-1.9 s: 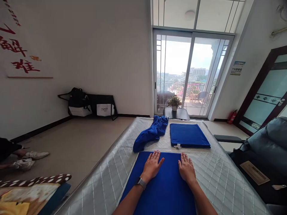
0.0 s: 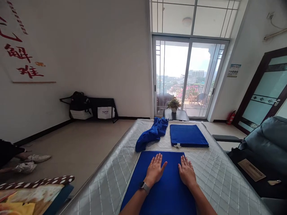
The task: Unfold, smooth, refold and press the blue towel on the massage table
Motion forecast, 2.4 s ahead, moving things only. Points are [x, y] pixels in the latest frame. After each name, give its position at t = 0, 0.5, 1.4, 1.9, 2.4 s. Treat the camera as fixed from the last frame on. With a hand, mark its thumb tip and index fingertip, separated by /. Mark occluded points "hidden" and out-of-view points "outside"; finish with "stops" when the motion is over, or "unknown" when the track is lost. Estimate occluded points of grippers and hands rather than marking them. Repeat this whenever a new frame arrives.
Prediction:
left hand: [165, 164]/[162, 155] [151, 164]/[147, 155] [163, 163]/[160, 154] [173, 162]/[171, 154] [151, 160]/[147, 152]

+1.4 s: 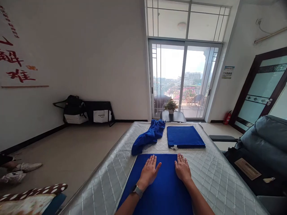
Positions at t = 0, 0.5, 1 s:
left hand: [160, 166]/[157, 157] [170, 165]/[168, 157] [147, 163]/[143, 155]

